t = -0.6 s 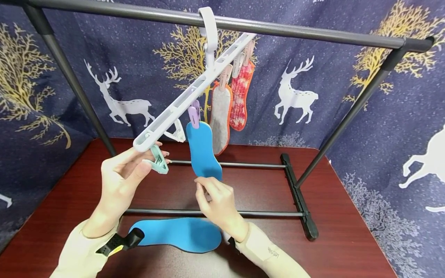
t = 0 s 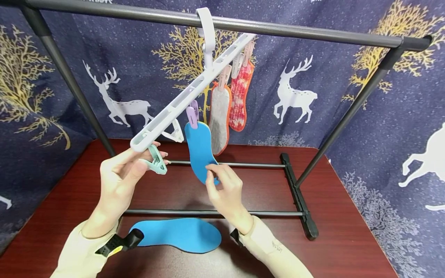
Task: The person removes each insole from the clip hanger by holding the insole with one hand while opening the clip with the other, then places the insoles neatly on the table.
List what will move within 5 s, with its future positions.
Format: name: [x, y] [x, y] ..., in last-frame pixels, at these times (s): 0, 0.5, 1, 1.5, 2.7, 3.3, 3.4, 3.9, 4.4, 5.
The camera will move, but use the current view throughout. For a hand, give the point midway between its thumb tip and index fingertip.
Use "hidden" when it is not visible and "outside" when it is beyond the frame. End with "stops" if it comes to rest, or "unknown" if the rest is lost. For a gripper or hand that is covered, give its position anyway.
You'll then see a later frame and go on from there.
left hand: [151, 152] [149, 151] [146, 150] [141, 149] [142, 143] [158, 137] [160, 136] [162, 134] [167, 123] [190, 122]
right hand: [207, 170] [212, 162] [205, 157] [203, 159] stops

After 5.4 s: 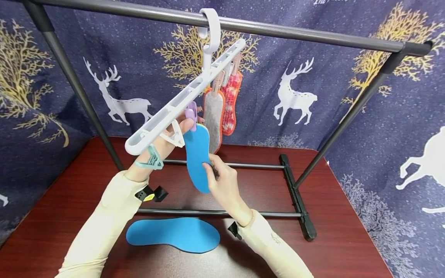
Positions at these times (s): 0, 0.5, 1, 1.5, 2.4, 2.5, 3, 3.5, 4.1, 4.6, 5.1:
blue insole with beige underside: [198, 158] [197, 157] [198, 158] [197, 158] [198, 158] [198, 159] [197, 163] [198, 164] [199, 165] [199, 166] [201, 169]
left hand: [194, 115] [197, 104] [193, 108] [193, 113] [194, 110] [194, 111] [193, 105] stops
right hand: [202, 161] [202, 161] [201, 161] [201, 162] [202, 163] [202, 163] [201, 166] [202, 167] [202, 168] stops

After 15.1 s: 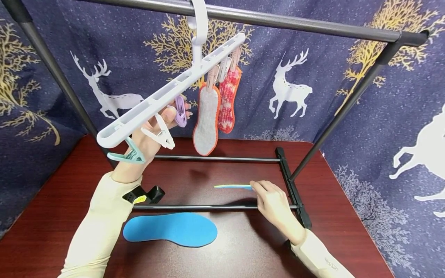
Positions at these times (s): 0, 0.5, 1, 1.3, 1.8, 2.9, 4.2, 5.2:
blue insole with beige underside: [249, 187] [251, 190] [252, 193] [253, 194] [254, 196] [255, 200] [255, 209] [255, 212]
right hand: [254, 187] [254, 190] [256, 193] [256, 193] [257, 195] [259, 198] [261, 209] [260, 214]

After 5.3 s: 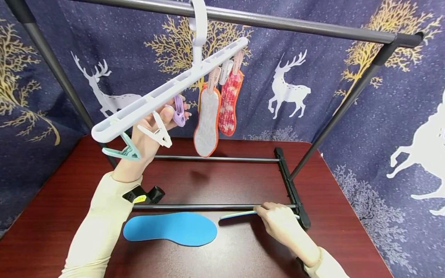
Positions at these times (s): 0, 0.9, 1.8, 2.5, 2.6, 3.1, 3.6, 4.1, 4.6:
blue insole with beige underside: [255, 212] [256, 220] [256, 222] stops
right hand: [260, 213] [258, 227] [263, 233] [263, 236] [263, 236] [260, 235] [260, 236] [258, 235] [254, 228]

